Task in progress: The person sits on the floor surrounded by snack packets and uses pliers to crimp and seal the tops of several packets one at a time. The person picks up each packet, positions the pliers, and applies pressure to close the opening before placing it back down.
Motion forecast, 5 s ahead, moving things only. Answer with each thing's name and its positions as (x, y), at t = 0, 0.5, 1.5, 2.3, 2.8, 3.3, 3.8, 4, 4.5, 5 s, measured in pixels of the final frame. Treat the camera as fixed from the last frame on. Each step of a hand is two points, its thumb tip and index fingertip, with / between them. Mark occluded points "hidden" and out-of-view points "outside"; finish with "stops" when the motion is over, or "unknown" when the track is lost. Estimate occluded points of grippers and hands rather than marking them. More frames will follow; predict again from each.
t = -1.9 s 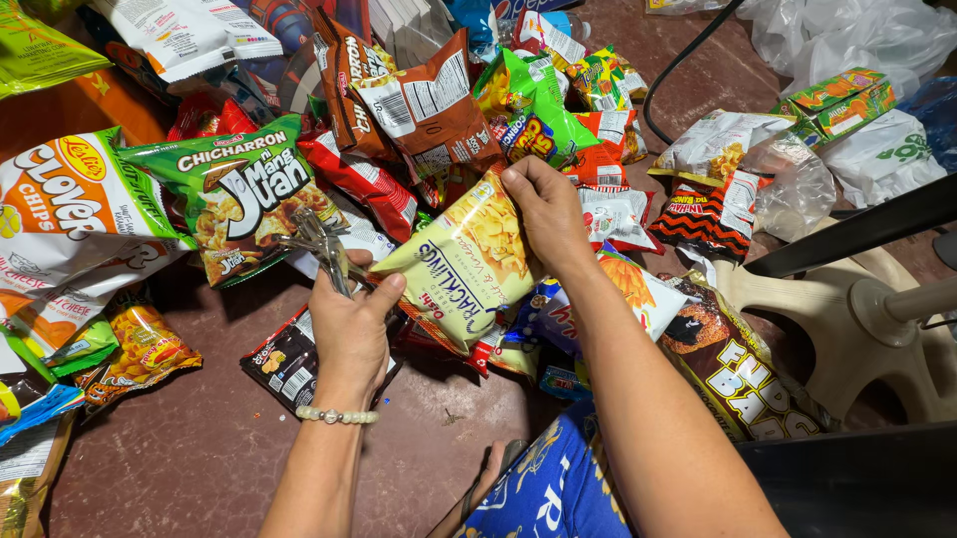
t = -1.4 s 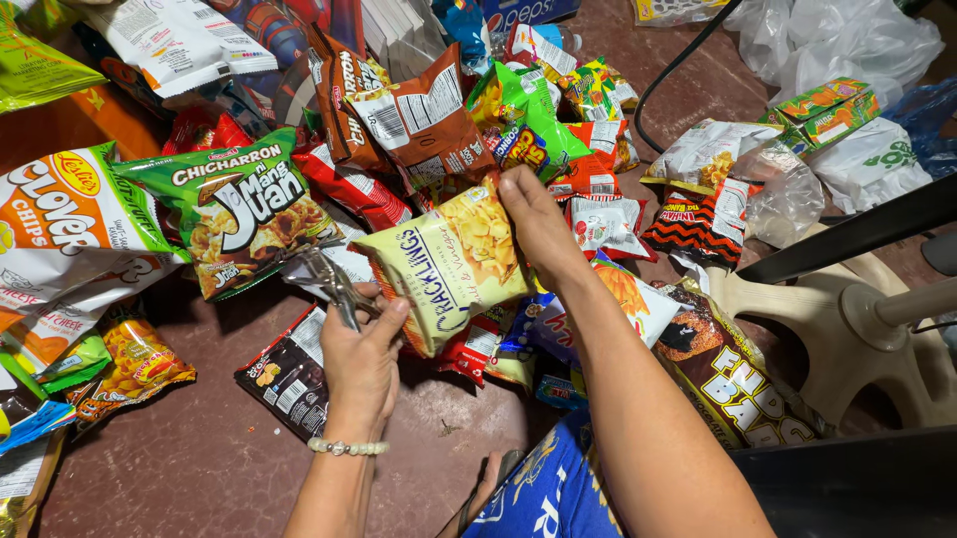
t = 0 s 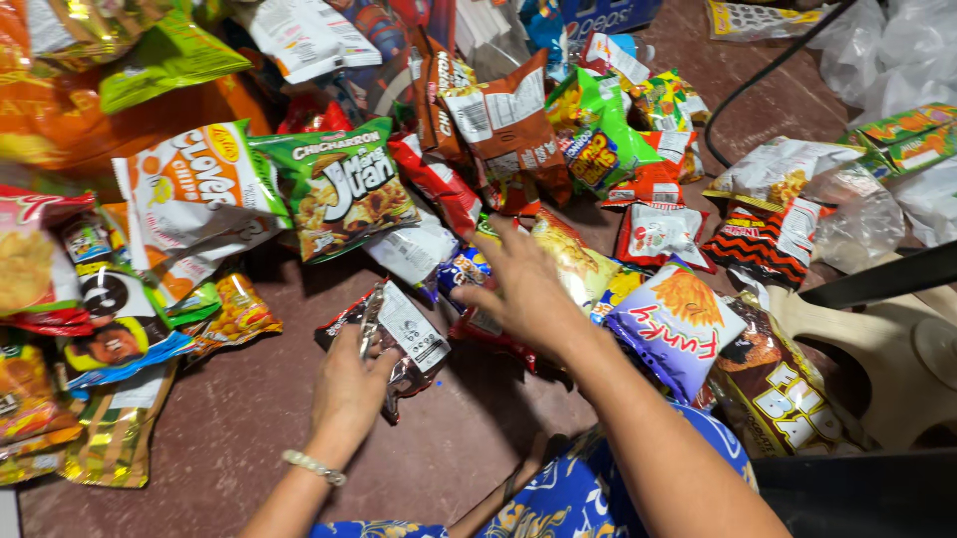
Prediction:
metal hole-punch pliers: (368, 326) (334, 355) (215, 295) (285, 327) (392, 346) (390, 345) (385, 344) stops
black Criss Cross packet: (392, 341) (355, 352) (293, 318) (288, 253) (312, 237) (315, 237) (313, 243) (316, 243) (311, 243) (316, 259)
left hand: (394, 351)/(371, 341) (356, 390)/(332, 363) (287, 313)/(267, 301) (300, 330)/(312, 328) (411, 362)/(408, 379) (405, 355)/(404, 368) (402, 353)/(400, 367) stops
right hand: (457, 295)/(473, 235) (404, 377)/(367, 344) (439, 315)/(438, 318) (418, 308)/(406, 293) (418, 303)/(424, 271) (420, 300)/(423, 276) (414, 307)/(420, 276) (414, 308)/(420, 281) (414, 309)/(420, 279) (401, 318)/(399, 297)

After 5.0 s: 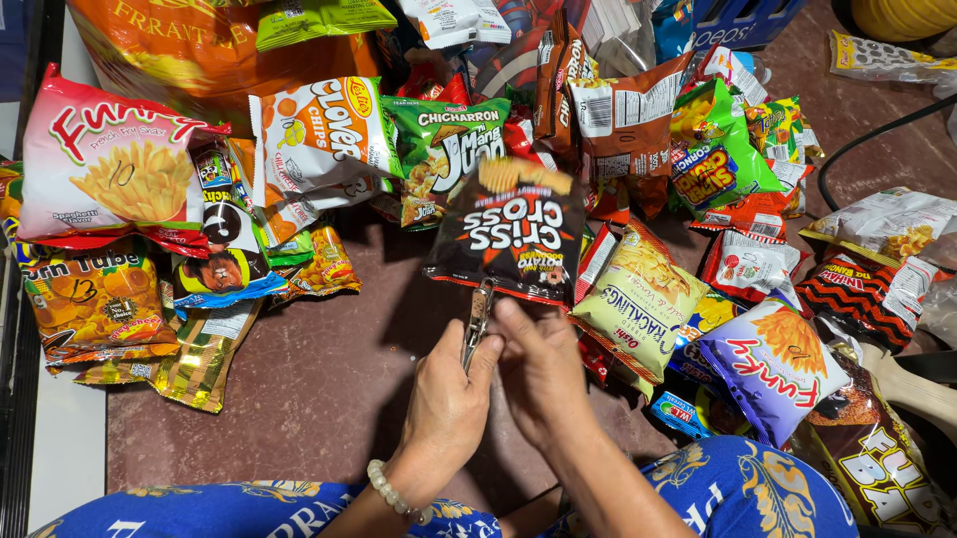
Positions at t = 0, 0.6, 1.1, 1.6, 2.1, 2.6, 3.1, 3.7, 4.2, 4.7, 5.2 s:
metal hole-punch pliers: (476, 321) (470, 313) (461, 300) (477, 313) (478, 323) (477, 329) (459, 315) (465, 324) (470, 331) (472, 332) (459, 307)
black Criss Cross packet: (510, 230) (503, 245) (483, 252) (504, 252) (514, 242) (510, 249) (504, 237) (481, 259) (486, 268) (484, 280) (474, 273)
left hand: (499, 336)/(479, 354) (496, 331)/(472, 353) (480, 324)/(467, 339) (486, 332)/(486, 340) (494, 333)/(473, 354) (497, 339)/(477, 347) (479, 324)/(480, 351) (480, 330)/(459, 354) (475, 342)/(456, 353) (477, 348)/(455, 361) (462, 327)/(467, 360)
right hand: (504, 304)/(499, 284) (434, 383)/(449, 344) (447, 339)/(448, 336) (529, 282)/(516, 278) (527, 281)/(529, 284) (523, 289)/(526, 285) (501, 305)/(502, 297) (487, 309)/(487, 285) (505, 315)/(500, 296) (494, 325)/(503, 307) (488, 321)/(499, 294)

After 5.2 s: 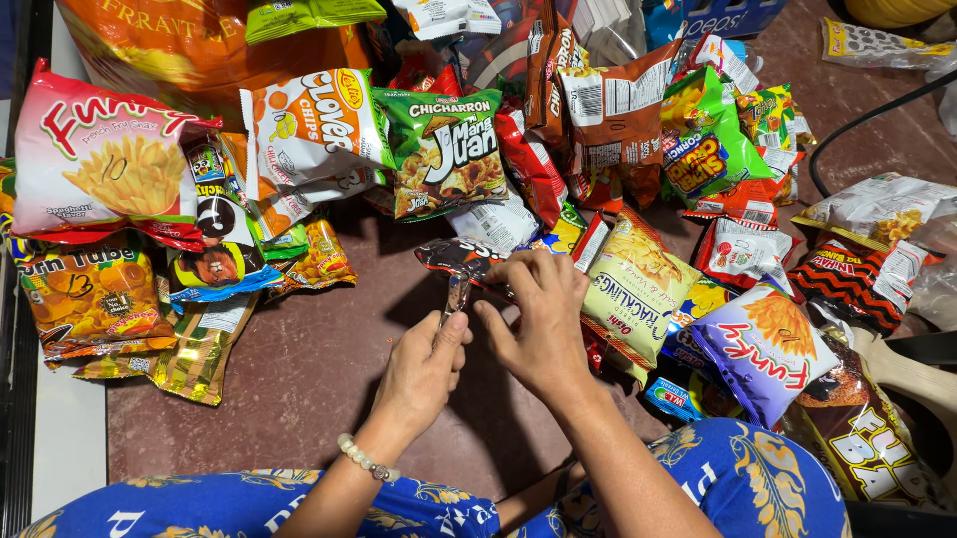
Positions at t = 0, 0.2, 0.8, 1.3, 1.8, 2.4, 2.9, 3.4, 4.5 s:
metal hole-punch pliers: (456, 296) (464, 299) (456, 300) (456, 303) (463, 307) (459, 301) (454, 300) (470, 302) (482, 319)
black Criss Cross packet: (470, 262) (471, 264) (481, 255) (486, 253) (482, 262) (473, 266) (488, 239) (519, 241) (522, 239)
left hand: (459, 316)/(464, 348) (460, 320)/(482, 340) (460, 318)/(468, 360) (462, 321)/(471, 358) (446, 310)/(461, 356) (442, 301)/(462, 343) (443, 308)/(472, 333) (467, 320)/(487, 343) (460, 321)/(493, 358)
right hand: (484, 309)/(495, 282) (491, 287)/(493, 273) (484, 312)/(479, 298) (483, 316)/(476, 303) (476, 303)/(479, 287) (478, 324)/(487, 277) (507, 308)/(516, 275) (512, 293)/(510, 285) (525, 279)/(528, 258)

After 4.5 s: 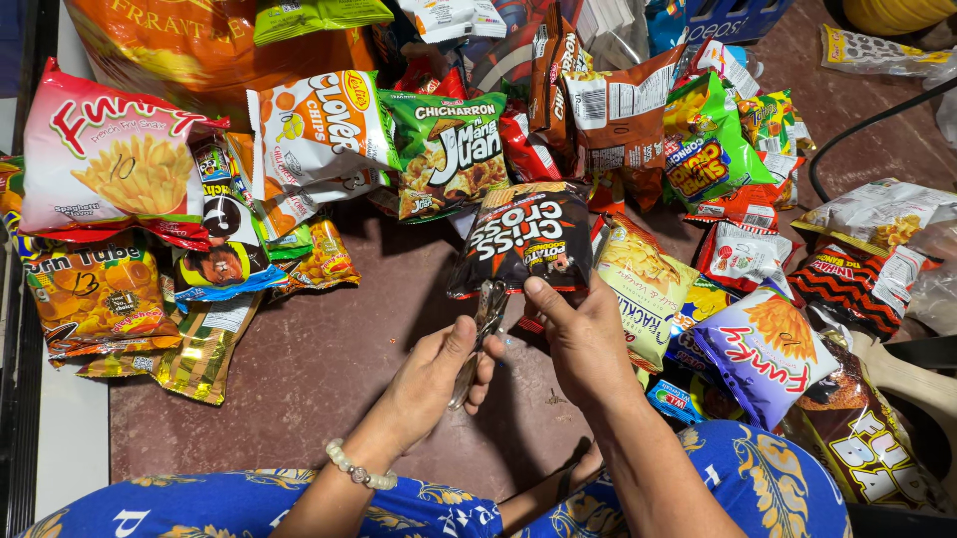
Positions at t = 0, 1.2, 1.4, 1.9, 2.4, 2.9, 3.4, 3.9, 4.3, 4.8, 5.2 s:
black Criss Cross packet: (525, 241) (523, 237) (521, 235) (515, 239) (516, 242) (533, 238) (522, 241) (517, 250) (518, 249) (479, 290) (477, 297)
left hand: (463, 322)/(495, 358) (467, 318)/(488, 369) (468, 318)/(479, 372) (469, 320)/(478, 369) (475, 322)/(478, 370) (462, 327)/(500, 335) (492, 346)/(478, 371) (497, 354)/(478, 376) (495, 348)/(477, 373) (485, 337)/(470, 351) (484, 338)/(473, 367)
right hand: (528, 280)/(531, 259) (509, 291)/(510, 282) (511, 292)/(509, 281) (501, 292)/(501, 287) (510, 294)/(512, 286) (529, 283)/(531, 279) (513, 289)/(512, 277) (511, 296)/(511, 285) (513, 298)/(511, 289) (507, 296)/(516, 277) (508, 313)/(497, 284)

